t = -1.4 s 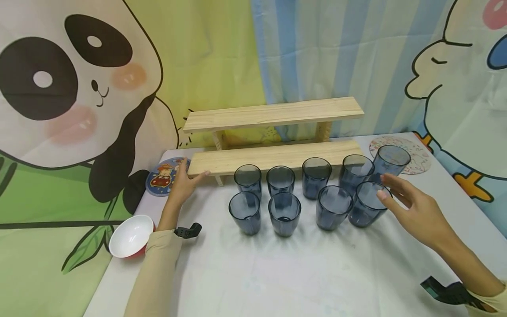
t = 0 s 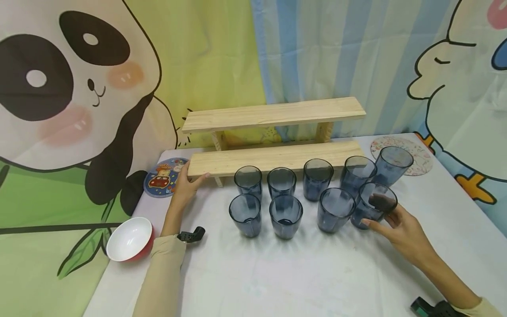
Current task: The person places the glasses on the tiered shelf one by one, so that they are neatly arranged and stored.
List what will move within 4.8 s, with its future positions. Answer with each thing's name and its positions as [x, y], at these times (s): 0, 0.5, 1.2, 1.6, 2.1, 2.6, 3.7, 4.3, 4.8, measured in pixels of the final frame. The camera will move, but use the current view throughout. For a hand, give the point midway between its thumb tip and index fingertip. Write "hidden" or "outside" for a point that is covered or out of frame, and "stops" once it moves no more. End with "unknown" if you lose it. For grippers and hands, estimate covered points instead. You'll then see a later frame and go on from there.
blue translucent glass: [373, 205] [392, 177] [381, 94] [364, 83] [354, 82] stops
right hand: [370, 208] [386, 180] [375, 99] [357, 88] [350, 85] [347, 86] [365, 147] [340, 207] [331, 211]

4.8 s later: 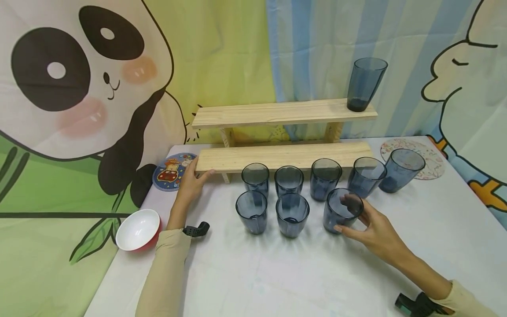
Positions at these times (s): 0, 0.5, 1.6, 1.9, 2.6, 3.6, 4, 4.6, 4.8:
blue translucent glass: [342, 210] [343, 213] [329, 83] [326, 87] stops
right hand: [338, 211] [339, 212] [323, 84] [319, 84] [320, 85] [319, 150] [294, 215] [286, 218] [288, 218]

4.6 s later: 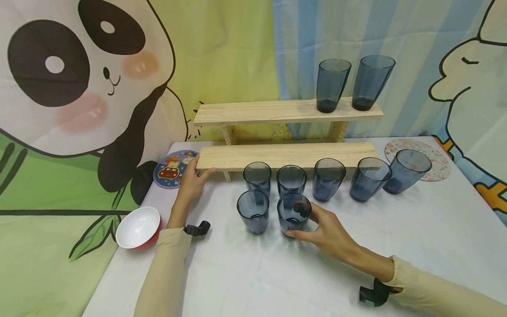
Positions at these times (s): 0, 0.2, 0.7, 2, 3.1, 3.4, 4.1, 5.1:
blue translucent glass: [294, 215] [296, 215] [290, 158] [290, 88] stops
blue translucent glass: [253, 211] [253, 211] [253, 211] [253, 211] [253, 211] [253, 211] [254, 212] [236, 94]
right hand: [288, 219] [290, 219] [286, 162] [288, 80] [294, 114] [280, 163] [249, 215] [231, 95]

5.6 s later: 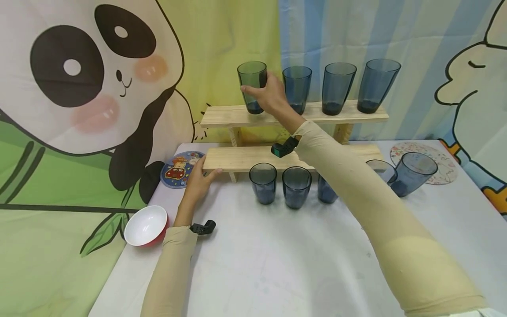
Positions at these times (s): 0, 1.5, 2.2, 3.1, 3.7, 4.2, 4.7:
blue translucent glass: [413, 173] [413, 173] [413, 173] [412, 174] [413, 173] [426, 145] [383, 122]
right hand: [248, 80] [259, 95] [368, 115] [412, 170] [409, 175] [421, 145] [378, 124]

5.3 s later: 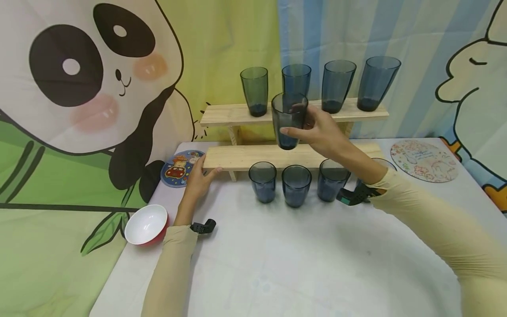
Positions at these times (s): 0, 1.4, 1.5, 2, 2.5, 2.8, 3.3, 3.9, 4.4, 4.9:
blue translucent glass: [288, 121] [217, 92] stops
right hand: [284, 122] [216, 83] [216, 84] [218, 85] [219, 95] [219, 107] [273, 114] [380, 148] [376, 174] [373, 175]

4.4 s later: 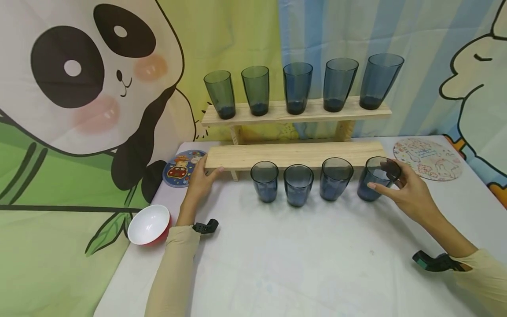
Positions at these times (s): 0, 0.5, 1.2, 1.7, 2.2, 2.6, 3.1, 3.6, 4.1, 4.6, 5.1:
blue translucent glass: [378, 179] [377, 179] [382, 145] [378, 133] stops
blue translucent glass: [335, 179] [335, 179] [335, 179] [335, 179] [335, 179] [335, 179] [335, 179] [337, 179] [339, 179] [342, 160] [336, 138]
right hand: [379, 173] [376, 174] [378, 141] [374, 128] [373, 131] [375, 135] [367, 162] [332, 173] [331, 173] [333, 155] [327, 136]

